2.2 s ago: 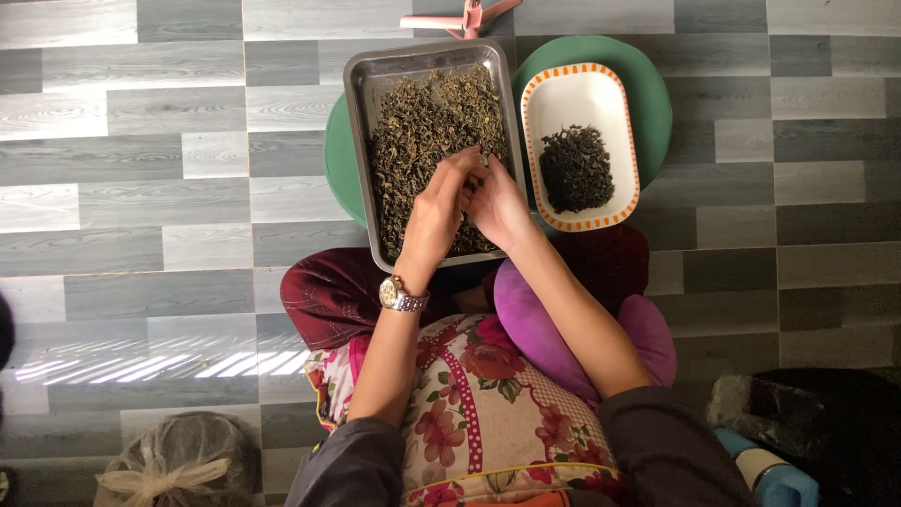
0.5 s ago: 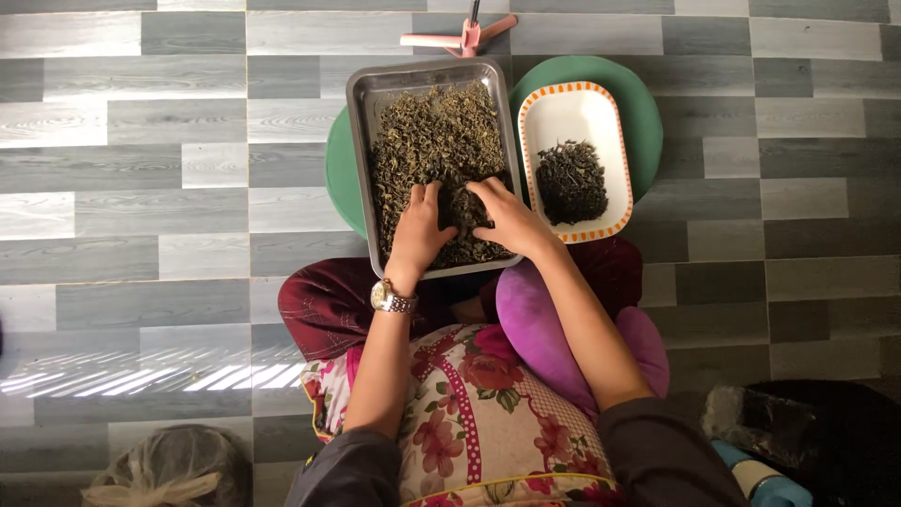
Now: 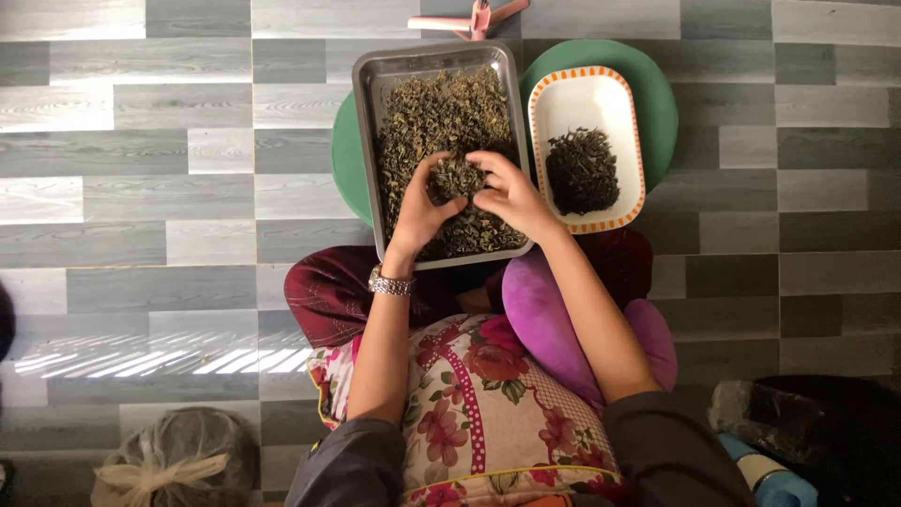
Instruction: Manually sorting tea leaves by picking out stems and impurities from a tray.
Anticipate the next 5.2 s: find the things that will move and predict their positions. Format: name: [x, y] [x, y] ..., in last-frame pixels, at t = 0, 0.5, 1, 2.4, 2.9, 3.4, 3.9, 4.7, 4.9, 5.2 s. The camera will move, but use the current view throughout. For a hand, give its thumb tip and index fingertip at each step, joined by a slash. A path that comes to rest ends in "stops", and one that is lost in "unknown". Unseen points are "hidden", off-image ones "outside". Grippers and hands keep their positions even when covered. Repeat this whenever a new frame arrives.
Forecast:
small dark tea stem: hidden hidden hidden hidden [459, 184] [466, 182] [468, 179] [471, 177] [481, 173] [505, 164]
left hand: [469, 198]/[449, 153] [459, 186]/[445, 144] [440, 172]/[436, 152] [454, 189]/[449, 179] [457, 192]/[452, 183] [460, 185]/[459, 182] [464, 185]/[465, 175] stops
right hand: [471, 199]/[466, 155] [481, 177]/[469, 149] [475, 177]/[468, 174] [470, 183]/[465, 172] [469, 188]/[465, 180] [470, 186]/[468, 180] [473, 183]/[469, 174] [482, 175]/[477, 167] [494, 173]/[486, 165] [519, 161]/[512, 155]

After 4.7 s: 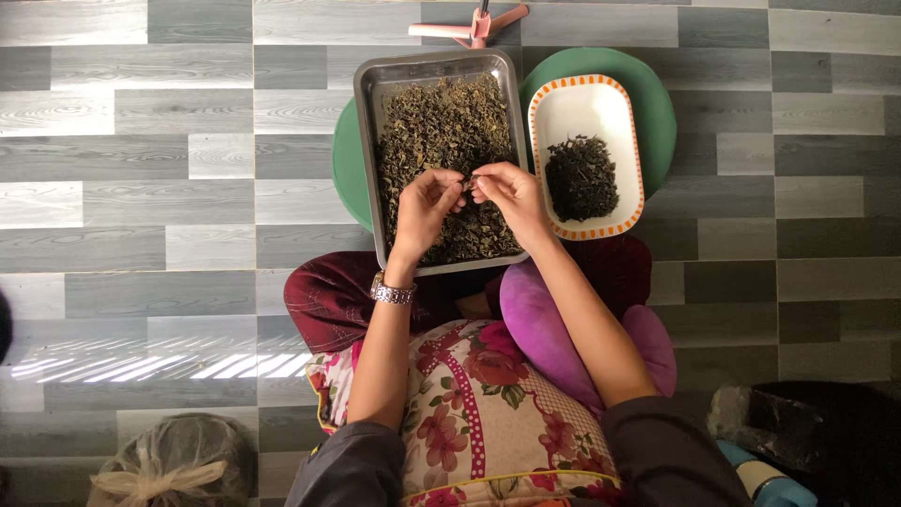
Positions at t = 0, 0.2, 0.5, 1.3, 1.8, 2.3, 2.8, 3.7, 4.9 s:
small dark tea stem: [469, 183] [479, 179] [503, 170] hidden hidden hidden hidden hidden hidden
left hand: [459, 187]/[461, 179] [457, 187]/[459, 178] [457, 187]/[457, 178] [468, 195]/[468, 186] [474, 199]/[472, 194] [477, 202]/[465, 200] [452, 189]/[439, 194] [462, 214]/[459, 206] [463, 215]/[457, 211]
right hand: [480, 181]/[475, 173] [491, 179]/[483, 171] [517, 167]/[510, 161] [485, 190]/[482, 180] [481, 196]/[480, 190] [477, 199]/[477, 194] [569, 152]/[568, 149] [482, 204]/[482, 201] [579, 175]/[579, 172]

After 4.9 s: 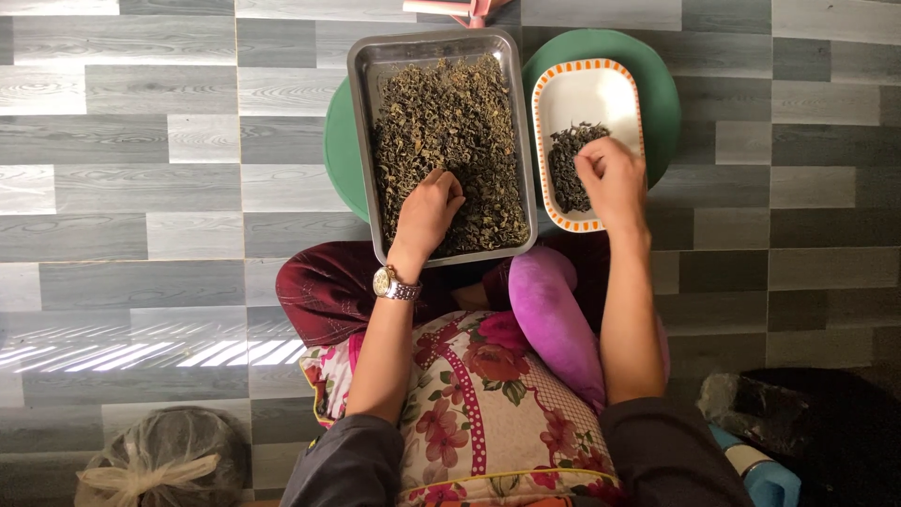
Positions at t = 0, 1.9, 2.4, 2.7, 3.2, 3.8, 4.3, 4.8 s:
clump of dried tea leaves: hidden hidden hidden hidden hidden hidden [458, 180] [435, 172]
left hand: [460, 202]/[454, 197] [473, 187]/[465, 187] [476, 189]/[467, 192] [476, 191]/[469, 193] [470, 193]/[462, 192] [463, 193]/[454, 188] [446, 203]/[438, 159] [446, 203]/[401, 151]

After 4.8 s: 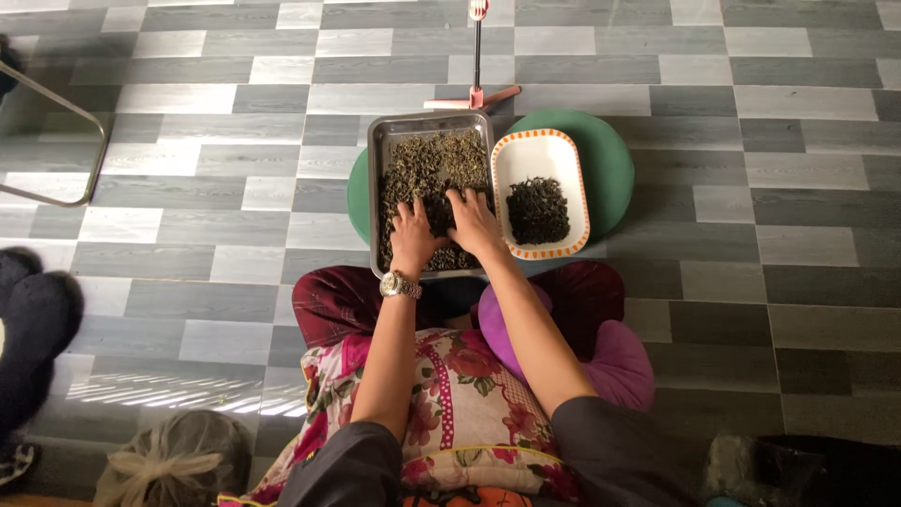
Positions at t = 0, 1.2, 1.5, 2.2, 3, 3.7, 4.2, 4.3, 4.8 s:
clump of dried tea leaves: [439, 214] [446, 201] [447, 199] [453, 194] [451, 195] [451, 190] hidden hidden hidden
left hand: [449, 239]/[416, 200] [451, 209]/[438, 184] [449, 196]/[444, 180] [451, 193]/[445, 191] [447, 189]/[445, 193] [431, 191]/[433, 189] [454, 203]/[450, 188] stops
right hand: [452, 226]/[449, 192] [465, 178]/[446, 181] [467, 169]/[445, 174] [470, 168]/[445, 171] [463, 166]/[442, 172] [479, 165]/[450, 168] [484, 165]/[454, 164] [484, 165]/[454, 164] [469, 169]/[447, 164]

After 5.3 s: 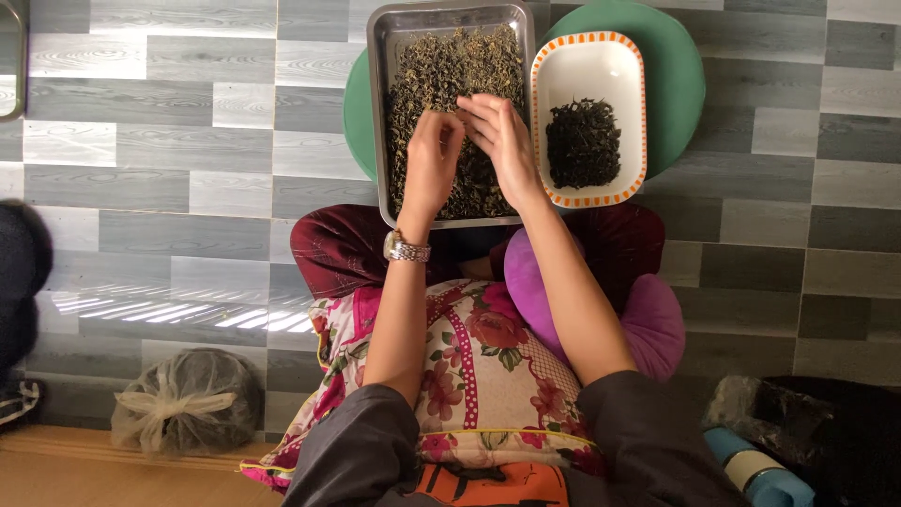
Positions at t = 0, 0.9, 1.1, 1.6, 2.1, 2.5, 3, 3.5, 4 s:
left hand: [460, 131]/[460, 127] [442, 125]/[446, 127] [462, 129]/[460, 124] [446, 135]/[442, 132] [458, 172]/[442, 148] [466, 172]/[457, 141] [474, 163]/[466, 132] [467, 153]/[462, 130] [464, 152]/[461, 134]
right hand: [505, 105]/[471, 94] [472, 118]/[458, 116] [486, 107]/[444, 113] [570, 83]/[549, 82] [541, 140]/[540, 136] [485, 164]/[479, 142] [479, 152]/[473, 133] [481, 142]/[475, 131] [483, 136]/[477, 135]

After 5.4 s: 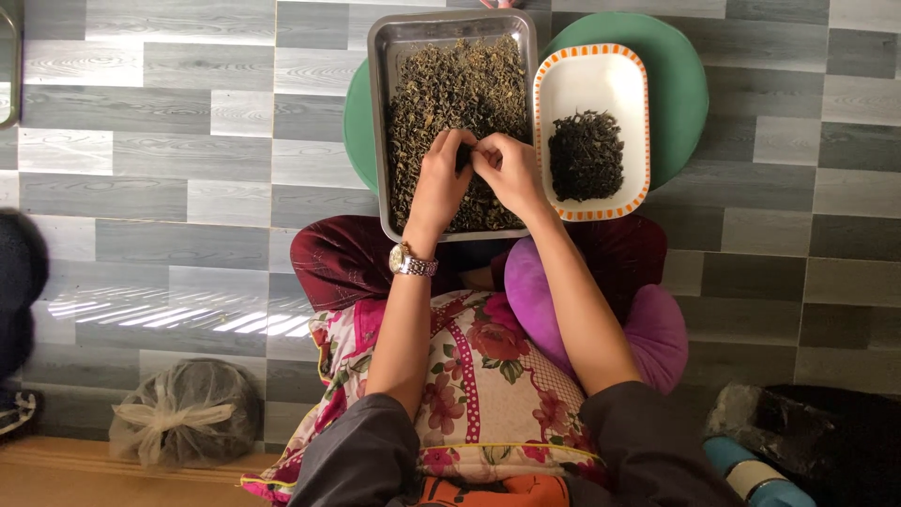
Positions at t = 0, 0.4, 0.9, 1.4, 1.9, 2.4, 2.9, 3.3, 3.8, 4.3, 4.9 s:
left hand: [470, 162]/[474, 137] [466, 147]/[469, 135] [469, 145]/[471, 150] [452, 142]/[462, 133] [450, 141]/[459, 129] [441, 140]/[459, 129] [431, 144]/[441, 122] [457, 156]/[455, 153] [467, 169]/[463, 163] [478, 149]/[480, 148] [479, 154]/[478, 149]
right hand: [476, 154]/[477, 156] [485, 144]/[481, 149] [482, 145]/[479, 145] [487, 140]/[483, 139] [471, 155]/[477, 142] [485, 150]/[488, 146] [502, 149]/[496, 139] [492, 165]/[489, 150] [494, 163]/[490, 155] [491, 154]/[488, 144] [497, 154]/[496, 144]

